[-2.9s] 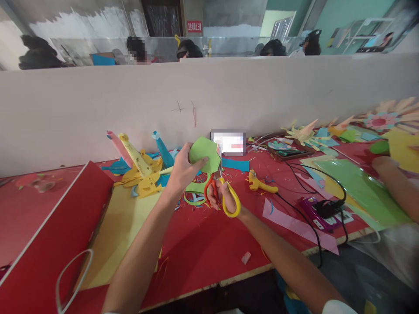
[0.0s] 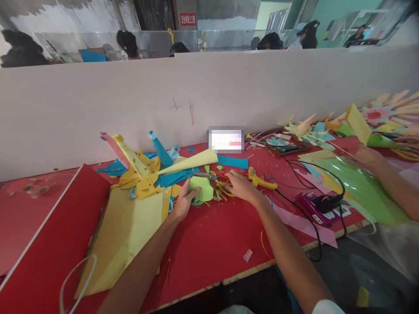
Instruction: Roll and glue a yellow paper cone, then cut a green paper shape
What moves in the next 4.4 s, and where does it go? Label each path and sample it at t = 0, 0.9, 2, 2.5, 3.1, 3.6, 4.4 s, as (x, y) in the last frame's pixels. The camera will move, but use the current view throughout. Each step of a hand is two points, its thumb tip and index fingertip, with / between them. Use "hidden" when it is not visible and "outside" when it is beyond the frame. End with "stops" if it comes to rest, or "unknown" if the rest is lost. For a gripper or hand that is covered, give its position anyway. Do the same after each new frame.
green paper shape: (201, 189) (200, 185) (194, 191) (201, 200) (201, 202) (208, 188) (203, 189)
red and yellow handled scissors: (218, 181) (227, 179) stops
right hand: (223, 183)/(224, 179) (206, 184)/(209, 185) (213, 188)/(211, 195) (206, 190)/(206, 198) (201, 199)/(209, 204) (207, 188)/(213, 194) (210, 185)/(207, 182)

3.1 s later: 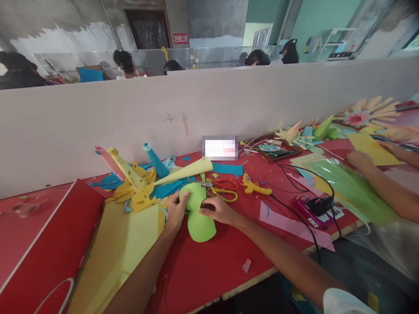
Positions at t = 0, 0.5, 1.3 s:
green paper shape: (198, 212) (204, 198) (199, 199)
left hand: (188, 191)/(185, 200) (198, 194)/(195, 201) (194, 196)/(187, 205)
right hand: (197, 209)/(206, 214) (203, 198)/(210, 204) (206, 195)/(203, 191)

